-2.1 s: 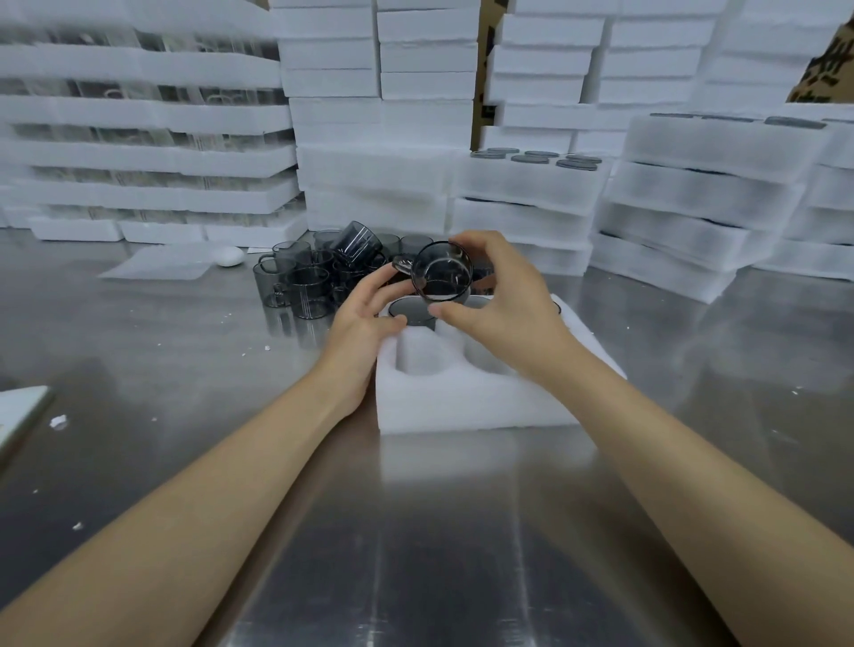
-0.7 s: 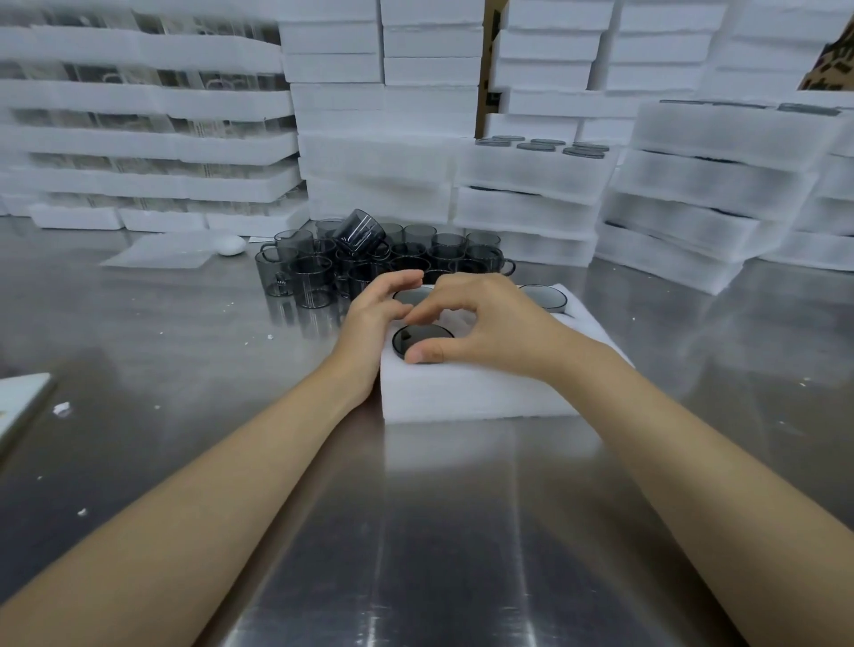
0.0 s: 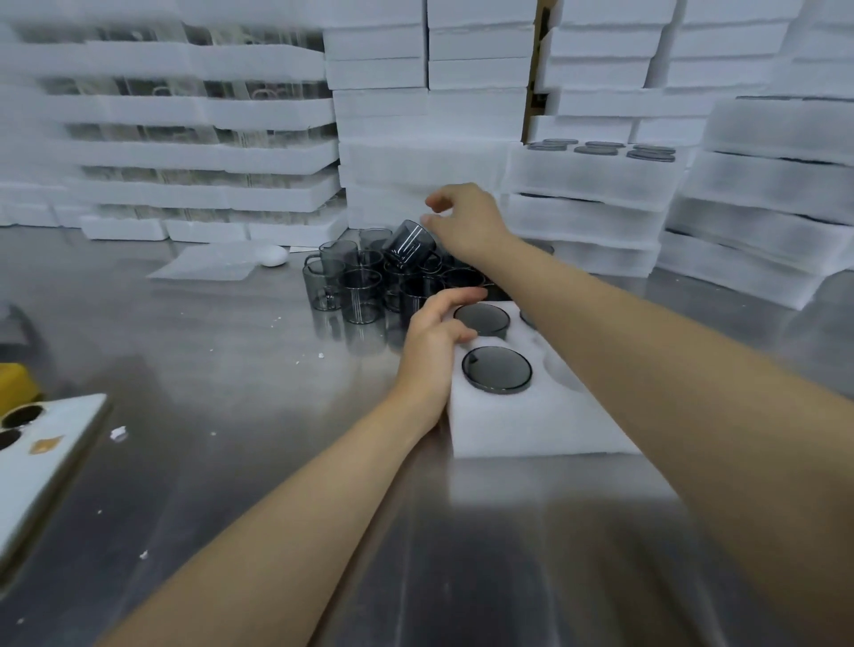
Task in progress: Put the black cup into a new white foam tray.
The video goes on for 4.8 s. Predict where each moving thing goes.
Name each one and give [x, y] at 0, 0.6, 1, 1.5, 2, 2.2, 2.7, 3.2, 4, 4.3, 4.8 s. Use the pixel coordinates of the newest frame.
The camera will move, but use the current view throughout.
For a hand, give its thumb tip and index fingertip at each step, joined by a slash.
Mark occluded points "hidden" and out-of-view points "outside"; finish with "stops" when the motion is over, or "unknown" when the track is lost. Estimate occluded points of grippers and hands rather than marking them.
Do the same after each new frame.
smoky black glass cup: [410, 244] [491, 193] [546, 269] [534, 273] [592, 343] [593, 353] [584, 357] [589, 365] [580, 369] stops
smoky black glass cup: hidden hidden hidden hidden hidden hidden [426, 295] [426, 295] [423, 310] [458, 245] [548, 310]
left hand: [471, 339]/[491, 295] [462, 337]/[483, 300] [464, 338]/[486, 302] [464, 339]/[486, 301] [462, 337]/[488, 302] [461, 337]/[487, 302] [461, 336]/[487, 303] [461, 336]/[487, 304] [420, 317]/[430, 283] [450, 277]/[475, 263] [499, 305]/[516, 300]
right hand: [421, 214]/[426, 205] [501, 187]/[510, 200] [539, 304]/[554, 299] [553, 302]/[548, 299] [565, 300]/[617, 323] [573, 306]/[617, 334] [571, 302]/[570, 309] [554, 364]/[558, 352] [566, 307]/[550, 352] [579, 292]/[554, 284] [553, 341]/[544, 262]

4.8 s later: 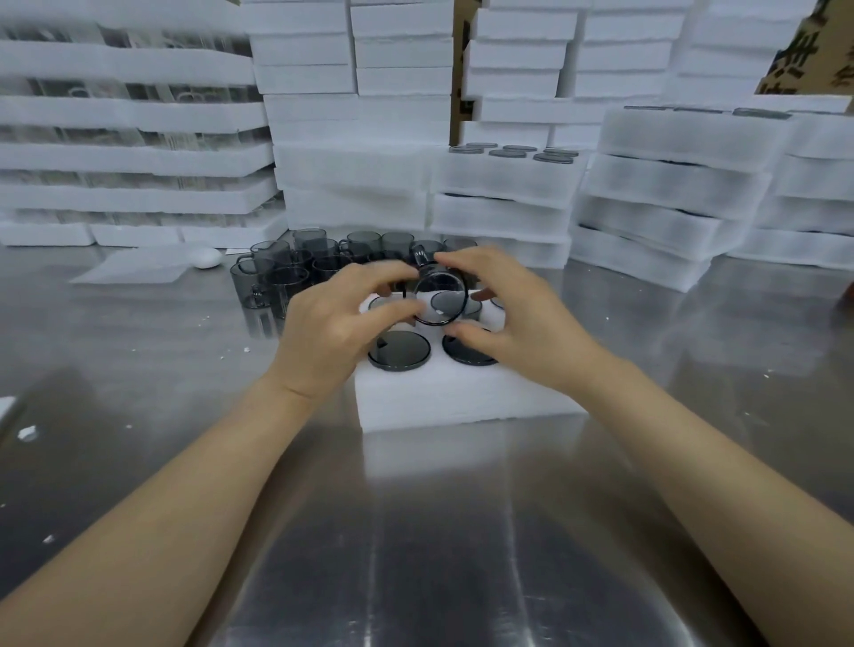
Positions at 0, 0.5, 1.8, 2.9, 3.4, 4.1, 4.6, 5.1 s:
smoky black glass cup: [438, 293] [452, 294] [545, 324] [544, 331] [543, 334] [543, 339] stops
left hand: [401, 292]/[415, 287] [351, 281]/[371, 279] [353, 285]/[375, 293] [354, 287]/[376, 296] [352, 286]/[375, 295] [356, 288]/[377, 296] [355, 288]/[378, 296] [363, 287]/[359, 331]
right hand: [448, 322]/[434, 251] [459, 328]/[457, 261] [544, 308]/[525, 288] [550, 347]/[508, 306] [545, 352]/[505, 305] [545, 351]/[501, 310] [543, 367]/[504, 316] [543, 363]/[515, 333]

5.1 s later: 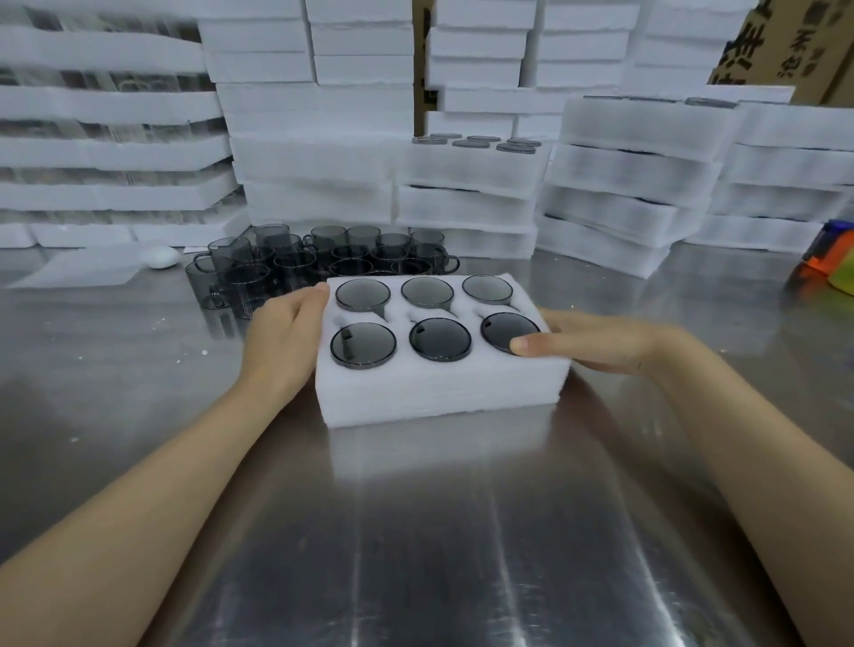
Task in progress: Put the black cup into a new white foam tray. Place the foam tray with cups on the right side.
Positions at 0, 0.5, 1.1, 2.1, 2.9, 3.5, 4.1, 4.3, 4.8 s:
white foam tray: [439, 350] [424, 294] [431, 293] [402, 268] [476, 74] [464, 117] [479, 123] stops
white foam tray: [316, 159] [316, 159] [316, 159] [316, 159] [316, 159] [316, 159] [306, 159] [257, 112] [378, 333]
smoky black glass cup: [363, 345] [357, 334] [366, 336] [341, 326] [418, 27] hidden hidden hidden hidden
smoky black glass cup: [439, 339] [429, 329] [434, 331] [415, 303] [476, 38] hidden hidden hidden hidden
smoky black glass cup: [510, 332] [500, 322] [501, 327] [488, 281] hidden hidden hidden hidden hidden
left hand: [323, 283]/[322, 328] [394, 310]/[313, 216] [411, 317]/[332, 211] [305, 256]/[326, 255] [330, 277]/[361, 278] [338, 279]/[378, 300] [341, 281]/[378, 295] [311, 275]/[342, 279] [211, 269]/[267, 270]
right hand: [507, 353]/[479, 324] [491, 352]/[520, 224] [454, 322]/[553, 218] [470, 329]/[458, 285] [512, 89]/[514, 34] [504, 120]/[495, 92] [337, 166]/[332, 132] [330, 177]/[329, 136] [484, 346]/[466, 323]

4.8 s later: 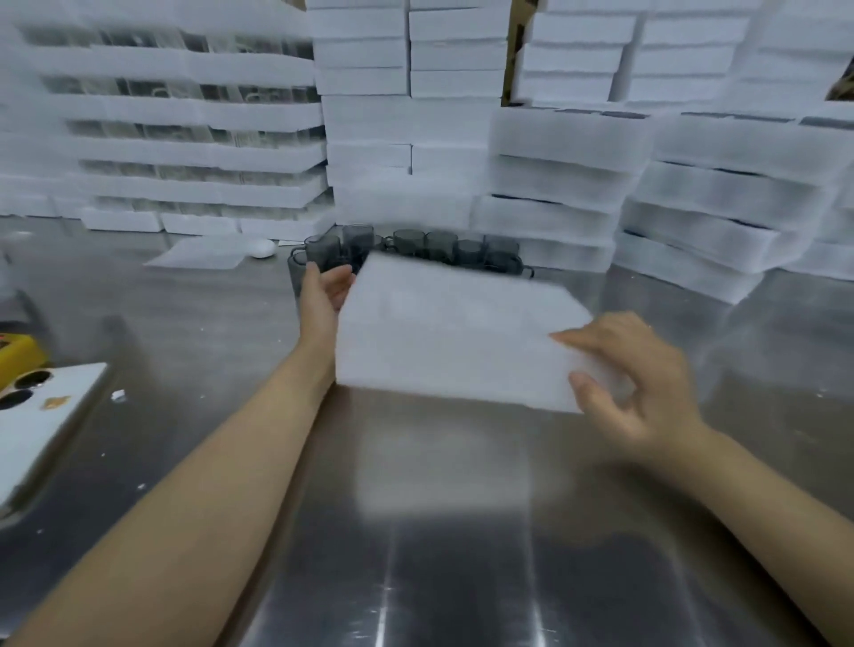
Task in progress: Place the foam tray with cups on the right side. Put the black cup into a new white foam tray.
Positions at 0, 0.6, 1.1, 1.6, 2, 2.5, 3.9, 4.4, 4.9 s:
white foam tray: [467, 334] [501, 387] [517, 395] [519, 398] [537, 391] [539, 371] stops
smoky black glass cup: [503, 270] [503, 270] [507, 272] [604, 271] [523, 235] [527, 247] [472, 302] [472, 308] [470, 317]
left hand: [317, 263]/[361, 267] [406, 291]/[417, 278] [391, 254]/[420, 289] [411, 310]/[444, 298] [419, 305]/[444, 304] [442, 306]/[460, 291] [439, 285]/[466, 289] [443, 281]/[461, 255] [456, 309]/[473, 301]
right hand: [571, 355]/[553, 332] [578, 285]/[566, 277] [522, 288]/[518, 266] [603, 281]/[613, 281] [499, 273]/[532, 203] [508, 278]/[539, 219] [480, 292]/[475, 299] [481, 295]/[460, 271] [475, 325]/[459, 331]

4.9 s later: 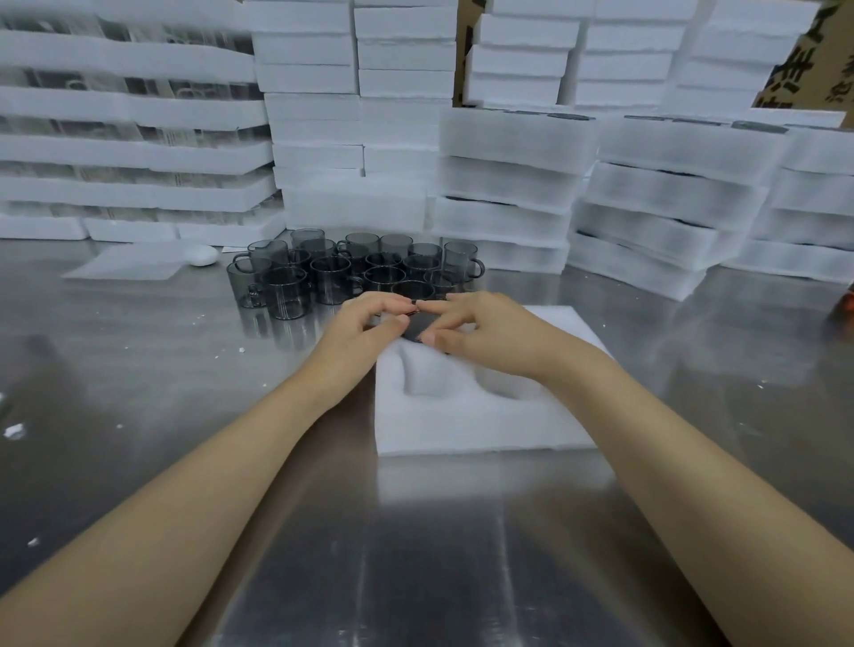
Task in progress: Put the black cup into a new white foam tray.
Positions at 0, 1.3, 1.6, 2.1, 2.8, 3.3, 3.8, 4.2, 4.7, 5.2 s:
smoky gray glass cup: hidden [490, 199] [497, 254] [466, 261] [472, 248] [487, 290] [485, 313] stops
smoky black glass cup: hidden hidden hidden hidden hidden hidden hidden [417, 289] [417, 289] [427, 258]
right hand: [426, 333]/[411, 339] [511, 224]/[502, 214] [511, 270]/[508, 269] [472, 291]/[466, 286] [473, 277]/[481, 273] [490, 277]/[496, 279] [477, 322]/[469, 271] [457, 340]/[454, 302] [463, 281]/[432, 266] [444, 256]/[440, 259]

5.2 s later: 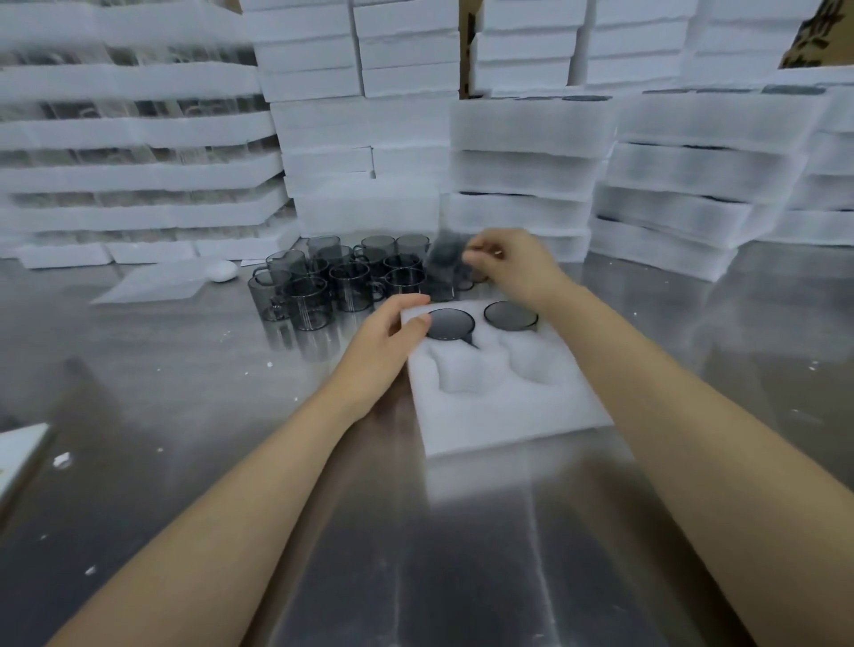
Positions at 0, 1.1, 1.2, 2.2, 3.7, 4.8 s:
white foam tray: [520, 375] [525, 375] [525, 375] [533, 373] [533, 369] [549, 377]
smoky black glass cup: [450, 259] [531, 280] [527, 277] [580, 302] [578, 310] [589, 314]
left hand: [424, 314]/[435, 300] [425, 314]/[435, 297] [426, 315]/[436, 297] [426, 312]/[435, 295] [417, 308]/[422, 297] [400, 319]/[409, 318]
right hand: [465, 255]/[462, 258] [502, 314]/[516, 251] [502, 310]/[515, 247] [570, 272]/[569, 264] [588, 310]/[580, 300] [547, 421]/[548, 393]

